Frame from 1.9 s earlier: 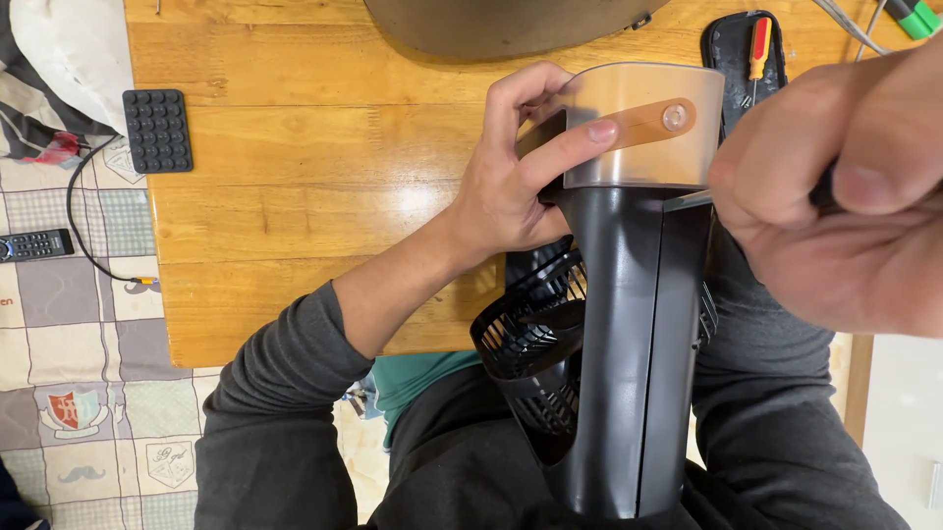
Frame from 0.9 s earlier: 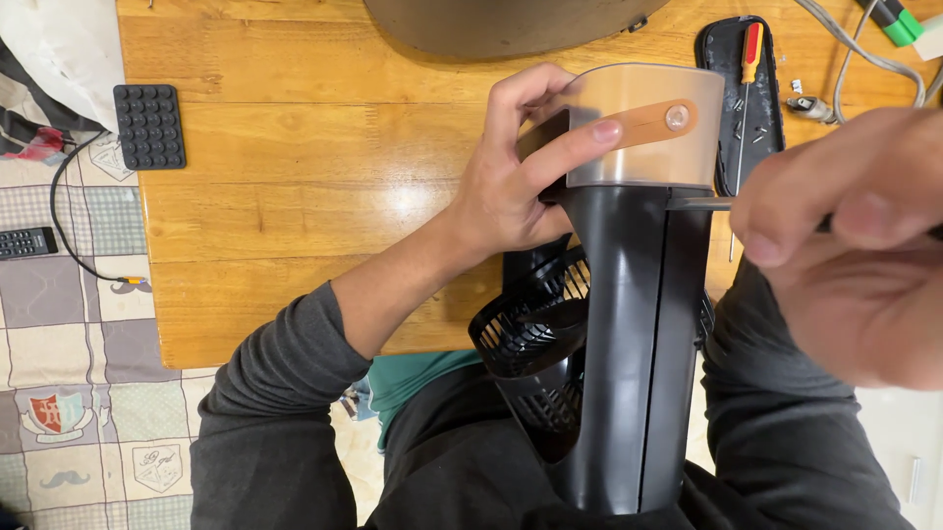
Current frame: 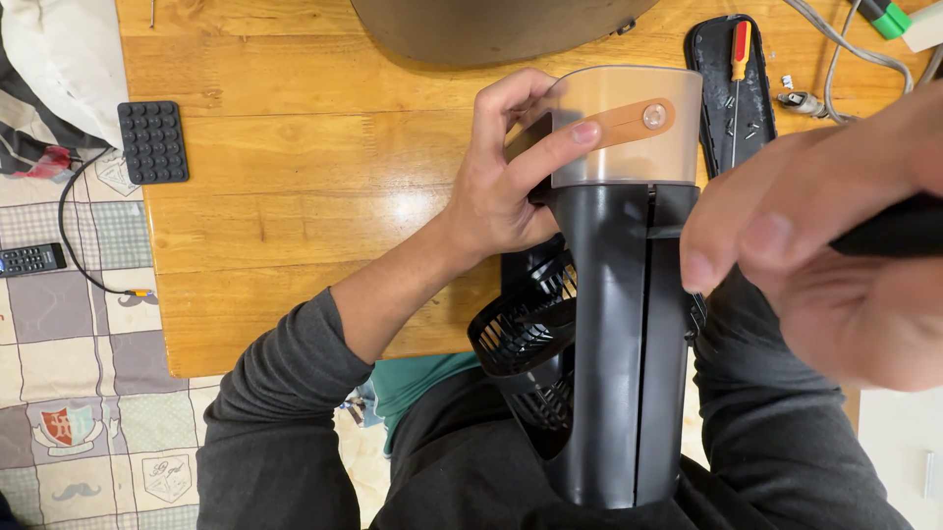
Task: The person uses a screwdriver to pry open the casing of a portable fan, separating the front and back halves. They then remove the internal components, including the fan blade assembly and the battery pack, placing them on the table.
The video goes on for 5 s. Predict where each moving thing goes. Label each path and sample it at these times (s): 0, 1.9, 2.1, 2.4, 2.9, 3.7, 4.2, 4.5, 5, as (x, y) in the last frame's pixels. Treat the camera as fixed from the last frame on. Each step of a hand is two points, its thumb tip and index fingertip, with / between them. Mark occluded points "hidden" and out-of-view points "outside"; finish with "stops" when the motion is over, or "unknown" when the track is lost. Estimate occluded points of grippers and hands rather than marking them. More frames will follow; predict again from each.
black-handled flathead screwdriver: (869, 233) hidden (866, 218) (796, 220) (607, 258) (907, 212) (876, 203) (810, 209) (847, 78)
black fan casing half with translucent tank: (663, 294) (640, 294) (542, 293) (440, 218) (451, 250) (651, 251) (647, 248) (693, 279) (661, 258)
black fan casing back frame: (604, 346) (573, 339) (480, 344) (440, 334) (455, 342) (581, 318) (582, 301) (622, 322) (595, 308)
black fan blade assembly in grille: (533, 339) (515, 345) (596, 301) (466, 325) (454, 342) (541, 316) (545, 292) (585, 292) (547, 312)
left hand: (592, 190)/(590, 129) (569, 175)/(554, 128) (482, 198)/(448, 128) (349, 256)/(310, 191) (348, 277)/(311, 218) (452, 228)/(462, 197) (476, 190)/(466, 155) (486, 204)/(508, 142) (560, 284)/(623, 182)

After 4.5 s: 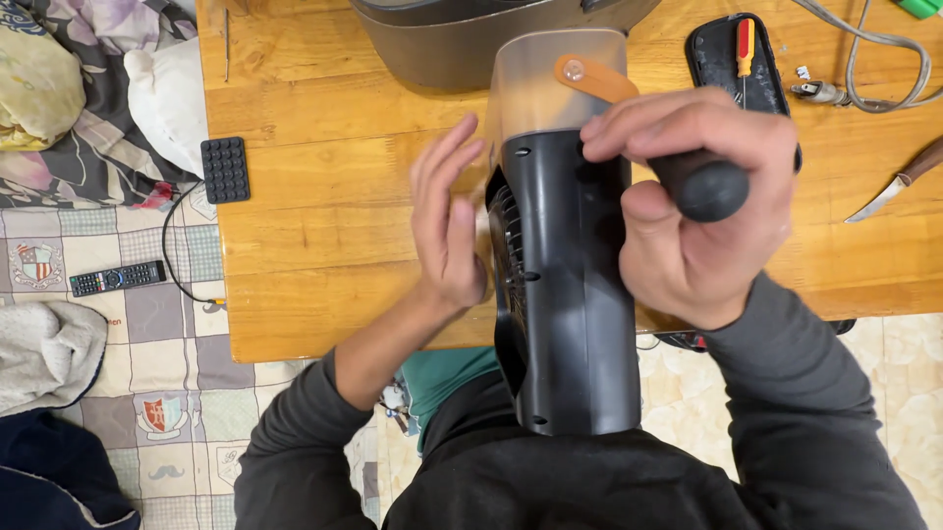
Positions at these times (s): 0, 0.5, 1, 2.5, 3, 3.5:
black-handled flathead screwdriver: (690, 174) (742, 59) (726, 88) hidden hidden (759, 138)
black fan blade assembly in grille: (510, 258) (507, 288) (502, 289) stops
left hand: (461, 199)/(484, 146) (516, 263)/(573, 171) (505, 259)/(560, 176) (502, 266)/(556, 179) (508, 260)/(562, 174) (493, 197)/(554, 170)
right hand: (645, 200)/(664, 141) (789, 28)/(695, 103) (691, 88)/(711, 108) unknown

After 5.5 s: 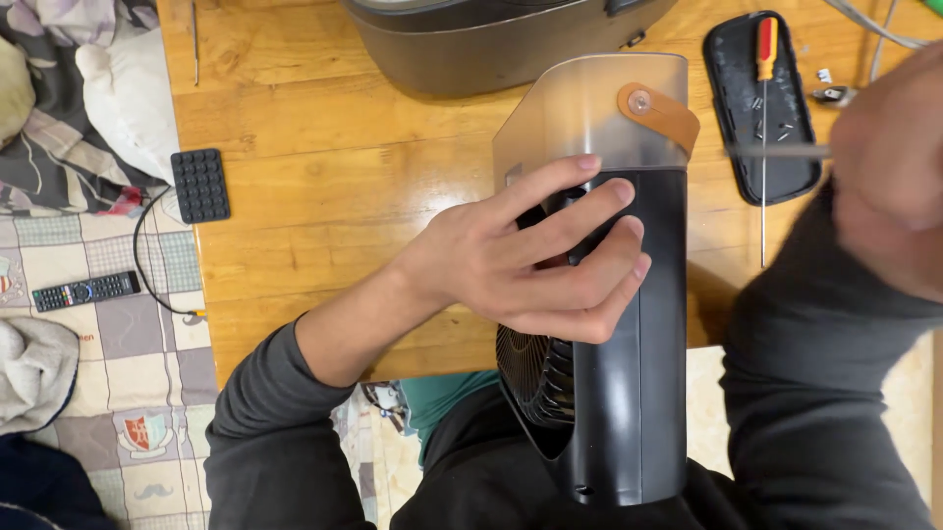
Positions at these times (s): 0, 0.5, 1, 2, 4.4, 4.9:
black-handled flathead screwdriver: (818, 152) (686, 158) (731, 156) (780, 153) (762, 406) (769, 202)
black fan casing half with translucent tank: (662, 280) (663, 276) (654, 278) (635, 275) (622, 217) (621, 220)
black fan casing back frame: (597, 346) (600, 342) (591, 338) (573, 338) (555, 272) (555, 273)
black fan blade assembly in grille: (536, 361) (538, 360) (533, 361) (519, 367) (517, 309) (515, 312)
left hand: (637, 255)/(626, 262) (625, 260)/(632, 260) (619, 254)/(623, 252) (604, 254)/(603, 259) (577, 163)/(581, 171) (570, 165)/(574, 171)
right hand: (918, 182)/(936, 180) (837, 136)/(900, 76) unknown

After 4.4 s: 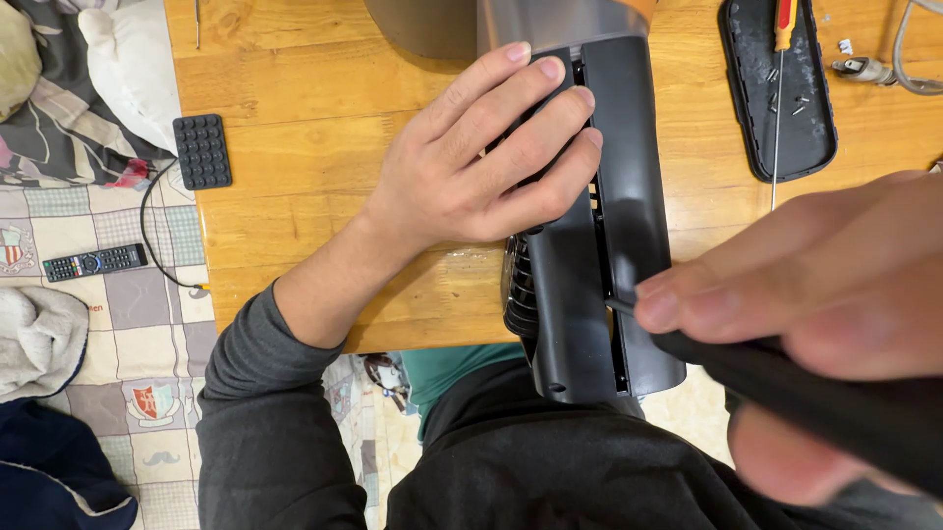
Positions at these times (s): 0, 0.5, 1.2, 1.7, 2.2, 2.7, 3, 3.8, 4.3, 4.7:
black-handled flathead screwdriver: (766, 375) (783, 174) (767, 142) (714, 13) (731, 27) (747, 39) (726, 47) (619, 79) (701, 317) (618, 361)
black fan casing half with translucent tank: (631, 184) (626, 190) (627, 191) (625, 189) (625, 191) (641, 184) (651, 198) (625, 255) (689, 174) (689, 174)
black fan casing back frame: (560, 243) (559, 244) (560, 240) (561, 245) (558, 250) (566, 252) (566, 251) (538, 267) (486, 267) (465, 244)
black fan blade assembly in grille: (520, 280) (518, 283) (518, 282) (520, 283) (518, 287) (535, 289) (536, 289) (578, 261) (542, 240) (491, 229)
left hand: (586, 130)/(589, 139) (578, 132)/(582, 138) (574, 123)/(585, 131) (570, 147)/(572, 156) (575, 150)/(590, 161) (582, 149)/(603, 154) (577, 153)/(595, 150) (544, 165)/(548, 167) (501, 200)/(496, 182) (395, 168)/(409, 191)
right hand: (762, 490)/(828, 331) (764, 272)/(699, 168) (673, 110)/(668, 56) (695, 49)/(695, 23) unknown

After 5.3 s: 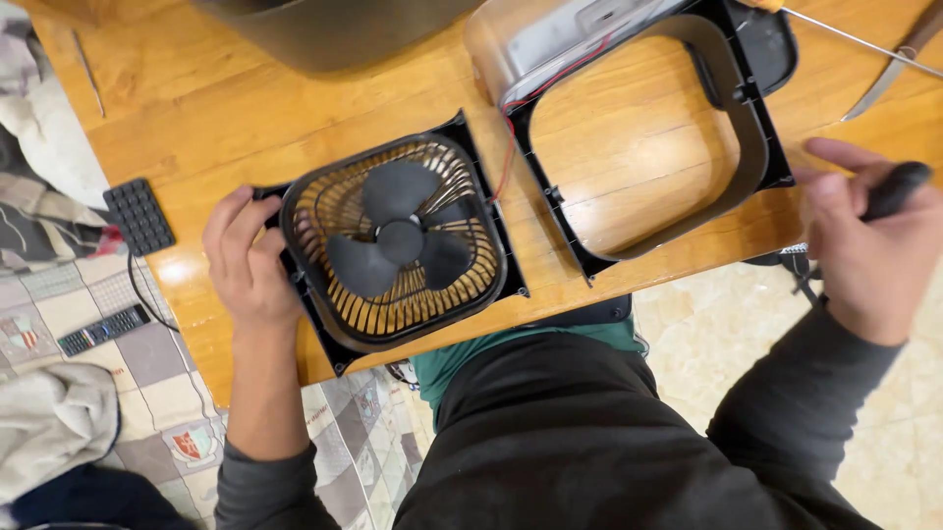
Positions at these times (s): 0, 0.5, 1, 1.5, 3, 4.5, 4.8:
black-handled flathead screwdriver: (887, 197) (785, 207) (787, 213) (592, 324) hidden (691, 297) (610, 111)
black fan casing half with translucent tank: (634, 125) (577, 138) (562, 144) (554, 144) stops
black fan casing back frame: (390, 243) (374, 256) stops
black fan blade assembly in grille: (398, 240) (379, 255) (375, 255) (375, 255) (359, 261) (227, 252) (231, 251)
black plastic base plate: hidden hidden hidden hidden (806, 168) (668, 267) (668, 267)
left hand: (296, 223)/(278, 234) (287, 249)/(263, 253) (294, 361)/(303, 361) (439, 369)/(438, 374) (389, 345)/(363, 349) (272, 352)/(258, 352) (289, 359)/(267, 356)
right hand: (821, 172)/(842, 202) (703, 205)/(770, 228) (712, 218)/(767, 242) (586, 334)/(584, 312) (850, 187)/(848, 193) (638, 289)/(662, 287) (580, 125)/(616, 90)

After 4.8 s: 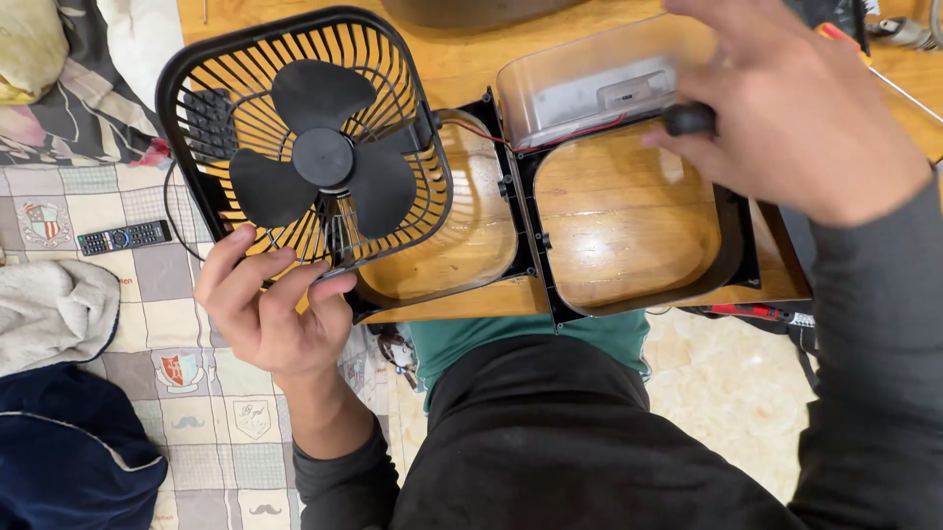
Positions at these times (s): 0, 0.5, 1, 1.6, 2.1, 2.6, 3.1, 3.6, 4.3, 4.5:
black-handled flathead screwdriver: (690, 121) (689, 94) (669, 113) (670, 110) (643, 114) (635, 120) (627, 136) (627, 132) (620, 132) (615, 134)
black fan casing half with translucent tank: (626, 184) (627, 180) (617, 188) (616, 189) (614, 190) (604, 200) (600, 205) (599, 208) (593, 199) (595, 197)
black fan casing back frame: (427, 213) (427, 213) (427, 213) (427, 213) (407, 226) (410, 261) (409, 274) (408, 275) (403, 258) (403, 258)
black fan blade assembly in grille: (321, 155) (300, 153) (311, 120) (327, 103) (338, 122) stops
left hand: (340, 275)/(315, 271) (328, 282)/(304, 270) (306, 208)/(309, 221) (300, 178)/(288, 164) (567, 252)/(521, 186) (545, 282)/(519, 240) (525, 247)/(512, 193) (515, 245)/(511, 196) (603, 268)/(649, 235) (658, 323)/(702, 272)
right hand: (657, 129)/(700, 103) (655, 102)/(682, 72) (645, 113)/(665, 88) (620, 126)/(666, 96) (566, 137)/(657, 95) (548, 163)/(657, 99) (549, 169)/(663, 121) (540, 167)/(651, 103) (535, 168)/(635, 101) (536, 169)/(635, 108)

